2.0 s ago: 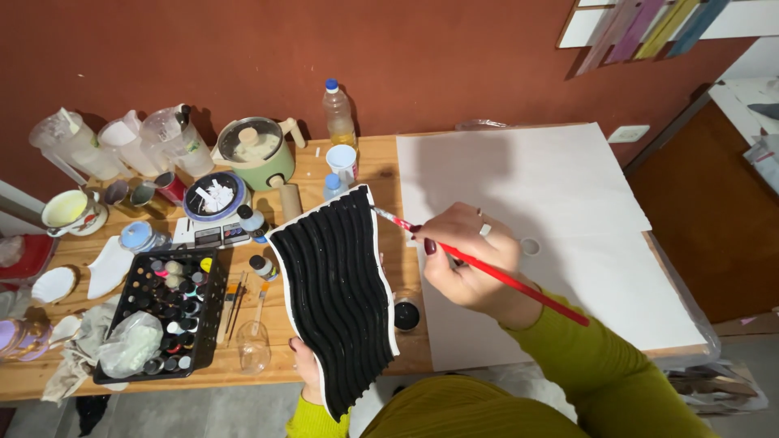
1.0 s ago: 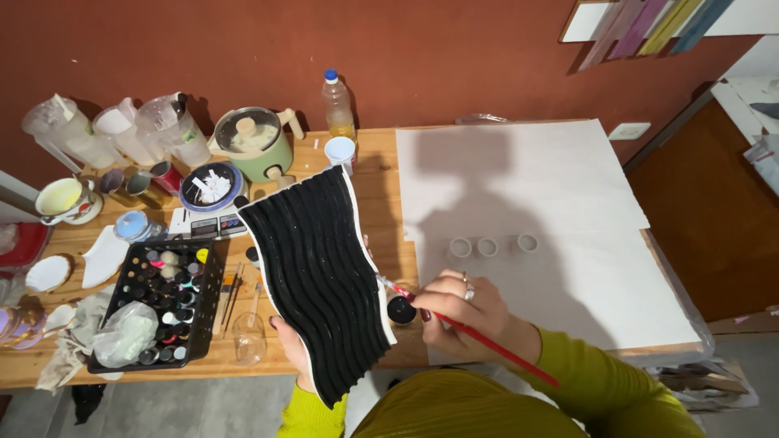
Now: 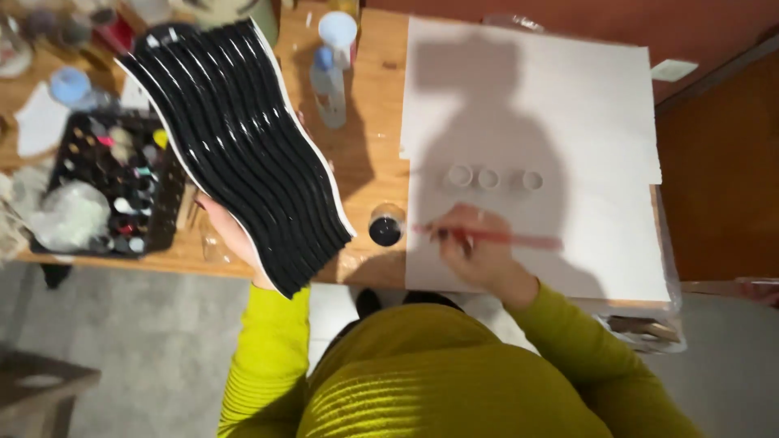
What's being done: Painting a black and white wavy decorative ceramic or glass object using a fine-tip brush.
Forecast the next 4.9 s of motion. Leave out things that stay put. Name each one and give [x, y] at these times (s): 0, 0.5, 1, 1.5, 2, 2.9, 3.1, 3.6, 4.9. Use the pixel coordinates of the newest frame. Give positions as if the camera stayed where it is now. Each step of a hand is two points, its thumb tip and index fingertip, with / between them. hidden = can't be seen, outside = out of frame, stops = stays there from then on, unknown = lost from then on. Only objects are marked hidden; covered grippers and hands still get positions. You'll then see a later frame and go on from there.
black and white wavy ribbed tray: [243, 152] [260, 189] [267, 186] [273, 182] [271, 182] [270, 183] [268, 186] [258, 189] [280, 196]
red-handled paintbrush: [484, 236] [397, 211] [488, 184] [477, 247] [479, 265] [488, 294] [490, 294] [495, 296] [466, 287]
left hand: [196, 196]/[224, 146] [206, 218]/[272, 150] [189, 213]/[273, 136] [187, 211]/[285, 126] [186, 211]/[287, 128] [186, 217]/[289, 130] [185, 220]/[285, 131] [183, 223]/[273, 136] [241, 235]/[313, 189]
right hand: [446, 236]/[433, 231] [384, 217]/[386, 215] [469, 192]/[460, 179] [444, 236]/[428, 232] [444, 253]/[427, 255] [454, 285]/[438, 280] [454, 286]/[440, 277] [449, 282]/[438, 278] [428, 264]/[412, 257]

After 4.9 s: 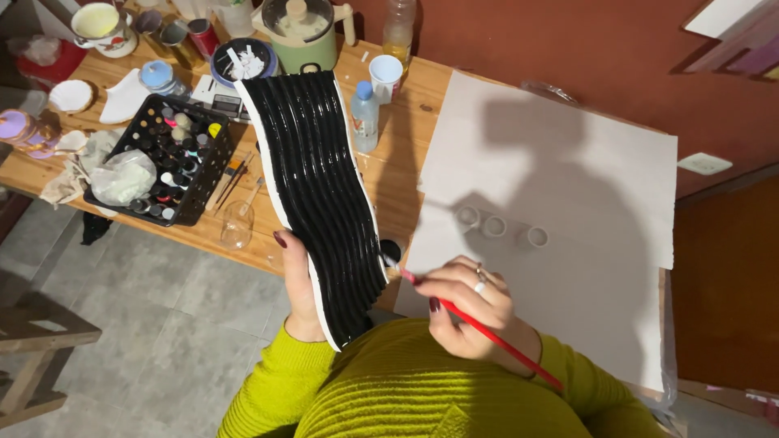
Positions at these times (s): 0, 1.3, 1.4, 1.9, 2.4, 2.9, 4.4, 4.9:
black and white wavy ribbed tray: [318, 204] [300, 199] [301, 201] [316, 199] [318, 204] [309, 199] [301, 195] [297, 196]
red-handled paintbrush: [471, 321] [478, 341] [481, 344] [511, 298] [506, 309] [499, 317] [501, 323] [502, 325]
left hand: [277, 232]/[346, 204] [254, 214]/[311, 174] [254, 214]/[307, 175] [259, 229]/[321, 193] [262, 237]/[335, 198] [244, 228]/[301, 185] [230, 216]/[312, 164] [226, 213]/[316, 156]
right hand: [439, 293]/[426, 283] [447, 319]/[434, 308] [451, 325]/[436, 314] [466, 280]/[455, 275] [459, 289]/[447, 283] [460, 286]/[447, 280] [465, 299]/[454, 291] [466, 303]/[454, 297]

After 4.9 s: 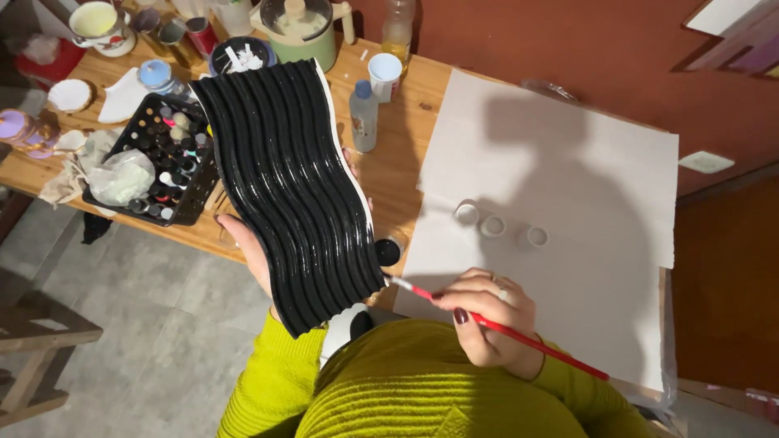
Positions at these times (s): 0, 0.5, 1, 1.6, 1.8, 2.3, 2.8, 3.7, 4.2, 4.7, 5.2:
black and white wavy ribbed tray: [290, 197] [291, 195] [295, 202] [314, 224] hidden hidden hidden [336, 209] stops
red-handled paintbrush: [497, 326] [503, 330] [507, 257] [423, 234] [492, 215] [479, 261] [472, 270] [505, 246] [479, 315] [482, 313] [466, 286]
left hand: [217, 215]/[309, 156] [216, 214]/[324, 157] [225, 214]/[311, 164] [269, 211]/[306, 185] unknown
right hand: [460, 304]/[448, 298] [466, 309]/[453, 301] [472, 253]/[468, 247] [411, 240]/[407, 241] [470, 221]/[469, 212] [444, 264]/[434, 263] [439, 275]/[427, 270] [458, 240]/[447, 239] [440, 281]/[425, 270] [439, 281]/[423, 265] [439, 259]/[420, 250]

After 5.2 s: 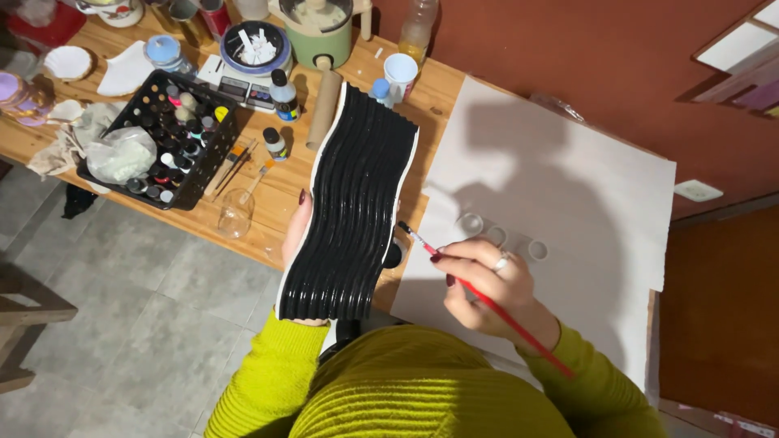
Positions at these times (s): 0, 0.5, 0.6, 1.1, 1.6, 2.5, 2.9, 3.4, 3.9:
red-handled paintbrush: [486, 299] [470, 319] [475, 300] [474, 317] [470, 331] [462, 367] [485, 285] [484, 254] [498, 178]
left hand: [306, 194]/[347, 174] [311, 194]/[355, 178] [310, 195]/[355, 178] [313, 194]/[357, 182] [313, 194]/[354, 181] [307, 186]/[346, 170] [311, 194]/[346, 177] [315, 199]/[360, 187] [310, 202]/[350, 187]
right hand: [459, 270]/[442, 259] [440, 293]/[420, 285] [441, 275]/[423, 266] [436, 309]/[419, 296] [433, 321]/[416, 314] [424, 340]/[409, 333] [438, 284]/[421, 275] [439, 233]/[429, 227] [455, 166]/[446, 156]

